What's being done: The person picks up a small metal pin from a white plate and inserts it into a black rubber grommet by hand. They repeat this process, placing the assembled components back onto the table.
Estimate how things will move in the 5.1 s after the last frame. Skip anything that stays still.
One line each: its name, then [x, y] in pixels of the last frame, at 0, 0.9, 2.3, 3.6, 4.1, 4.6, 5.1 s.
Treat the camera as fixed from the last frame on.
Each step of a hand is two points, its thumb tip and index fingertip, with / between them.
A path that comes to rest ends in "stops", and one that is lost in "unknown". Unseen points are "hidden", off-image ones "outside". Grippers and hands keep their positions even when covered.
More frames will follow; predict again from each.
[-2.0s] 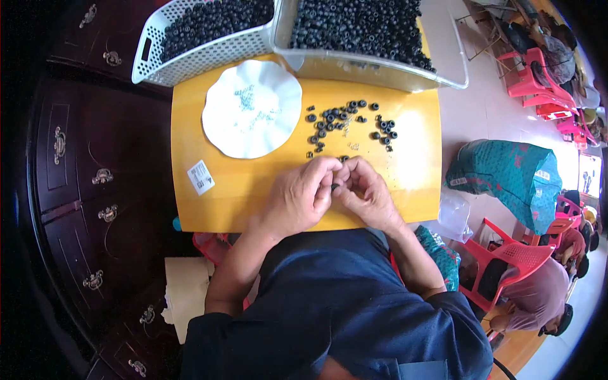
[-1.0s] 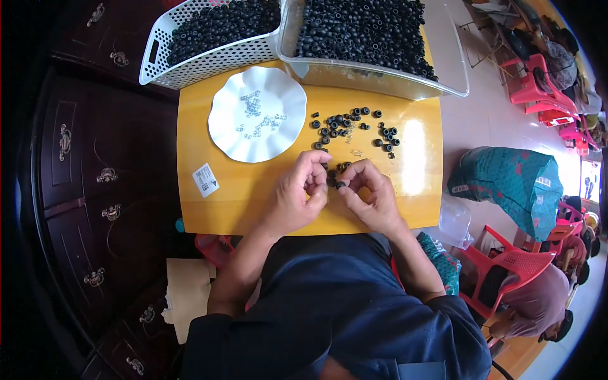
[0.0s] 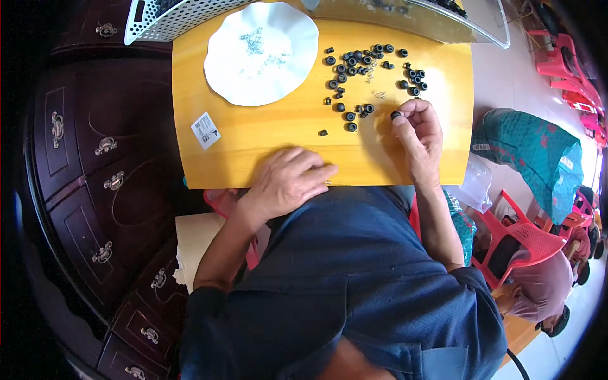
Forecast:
black rubber grommet: [395, 116] [385, 122] [364, 181] [391, 131] [359, 124] [353, 119] [352, 127]
small black plug insert: [323, 132] [323, 132] [323, 132] hidden [348, 121] [346, 118] hidden
left hand: [323, 186]/[332, 169] [332, 161]/[331, 159] [363, 197]/[350, 178] [324, 137]/[323, 131] [341, 125]/[340, 116] [345, 123]/[340, 113] [345, 130]/[338, 124]
right hand: [397, 119]/[402, 109] [393, 124]/[382, 111] [369, 181]/[363, 172] [403, 133]/[388, 120] [371, 123]/[359, 113] [364, 121]/[357, 109] [360, 132]/[358, 118]

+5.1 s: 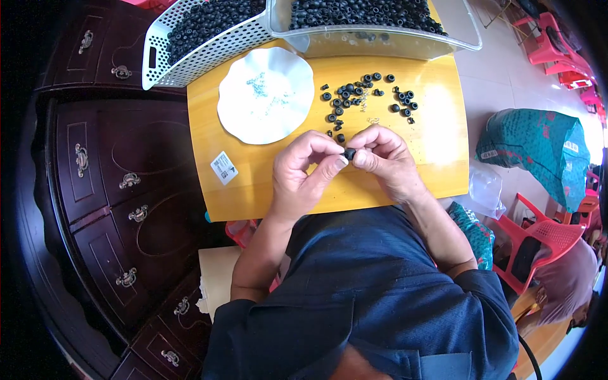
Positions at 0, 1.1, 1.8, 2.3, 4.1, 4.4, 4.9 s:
black rubber grommet: [350, 154] [342, 179] [344, 174] [335, 160] hidden hidden hidden
left hand: [344, 157]/[337, 153] [340, 196]/[347, 171] [348, 184]/[346, 168] [337, 169]/[335, 154] [277, 117]/[273, 112] [293, 129]/[290, 124] [338, 173]/[336, 167]
right hand: [357, 158]/[354, 145] [350, 186]/[353, 149] [349, 176]/[357, 149] [343, 163]/[347, 152] [354, 151]/[357, 140] [355, 154]/[357, 140] [345, 159]/[340, 170]

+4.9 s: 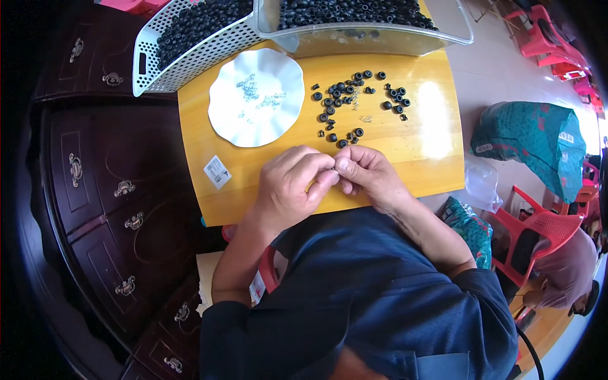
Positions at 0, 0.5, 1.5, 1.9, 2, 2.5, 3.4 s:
black rubber grommet: [358, 132] [358, 132] [358, 132] [358, 132] [358, 132] [367, 139] [404, 169]
small metal spring pin: [333, 170] [330, 164] [332, 162] [332, 164] [333, 165] [336, 163] [393, 173]
left hand: [332, 173]/[330, 167] [327, 168]/[323, 162] [330, 165]/[331, 152] [329, 165]/[327, 161] [328, 166]/[327, 162] [333, 165]/[331, 161] [389, 173]/[392, 166]
right hand: [339, 159]/[334, 170] [334, 159]/[332, 170] [337, 158]/[334, 171] [368, 139]/[363, 127] [369, 138]/[363, 126] [371, 144]/[375, 135] [415, 168]/[403, 153]

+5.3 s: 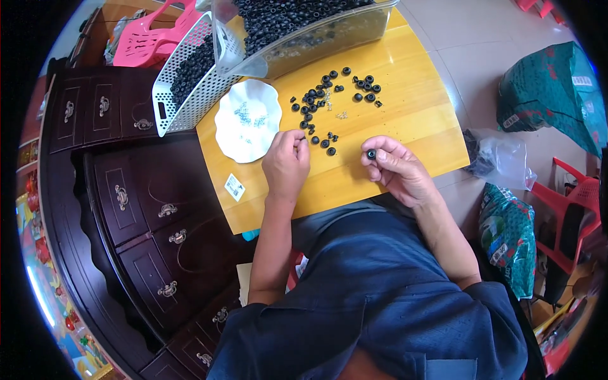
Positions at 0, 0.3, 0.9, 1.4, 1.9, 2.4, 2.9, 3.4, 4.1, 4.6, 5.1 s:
black rubber grommet: [371, 154] [368, 155] [365, 157] [365, 162] [364, 172] [359, 181] [332, 173] [327, 169] [328, 171] [291, 151] [248, 128]
small black plug insert: [302, 139] [301, 144] [360, 157] hidden hidden hidden hidden hidden hidden hidden hidden
left hand: [304, 142]/[302, 137] [300, 147]/[299, 141] [358, 161]/[356, 154] [358, 165]/[356, 158] [363, 185]/[365, 165] [363, 187]/[360, 178] [341, 180]/[339, 169] [333, 174]/[333, 168] [338, 174]/[340, 167] [329, 169]/[329, 158] [255, 132]/[250, 124]
right hand: [380, 151]/[366, 146] [376, 154]/[363, 148] [374, 157]/[363, 151] [369, 162]/[363, 155] [370, 172]/[373, 157] [364, 182]/[375, 168] [338, 169]/[341, 156] unknown

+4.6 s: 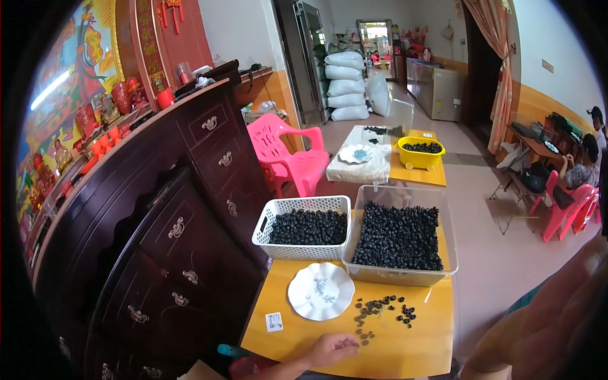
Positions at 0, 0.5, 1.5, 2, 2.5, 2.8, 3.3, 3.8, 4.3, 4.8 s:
black rubber grommet: [339, 327] [328, 297] hidden hidden hidden hidden hidden hidden hidden hidden
black rubber grommet: [364, 336] [364, 336] [364, 336] [364, 336] [364, 336] [367, 341] [366, 344] [366, 347] [368, 347] [391, 341]
left hand: [355, 349]/[358, 344] [329, 302]/[330, 295] [354, 332]/[357, 326] [359, 335]/[363, 327] [365, 341]/[366, 335] [365, 344]/[366, 338] [364, 347]/[366, 342] [362, 348]/[364, 341] [363, 347]/[367, 337] [356, 337]/[362, 328]
right hand: [533, 337]/[535, 302] [494, 356]/[488, 345] [403, 336]/[403, 333] [406, 322]/[407, 314] [385, 339]/[387, 333] [377, 341]/[375, 339] [373, 345]/[373, 345] [369, 349]/[370, 348] [370, 349]/[371, 348] [392, 342]/[394, 341]

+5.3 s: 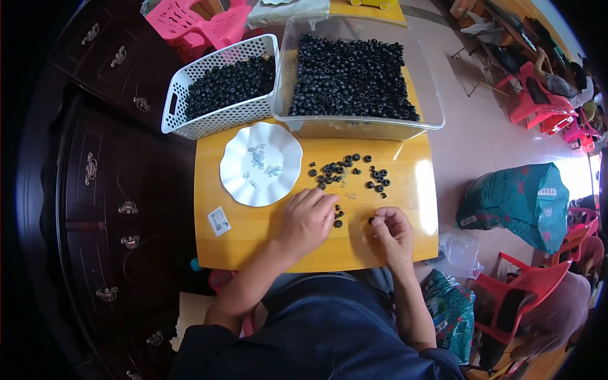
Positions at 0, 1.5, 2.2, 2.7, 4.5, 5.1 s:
black rubber grommet: [371, 221] hidden [365, 235] [371, 230] [351, 227] [351, 230]
small black plug insert: [329, 217] [329, 217] [329, 217] hidden [343, 225] hidden
left hand: [328, 208]/[334, 200] [355, 229]/[350, 224] [316, 205]/[318, 196] [332, 220]/[337, 214] [340, 229]/[341, 222] [344, 234]/[347, 227]
right hand: [377, 220]/[377, 219] [364, 223]/[361, 222] [374, 233]/[363, 228] [382, 229]/[371, 225] [359, 227]/[351, 219] [358, 229]/[352, 223]

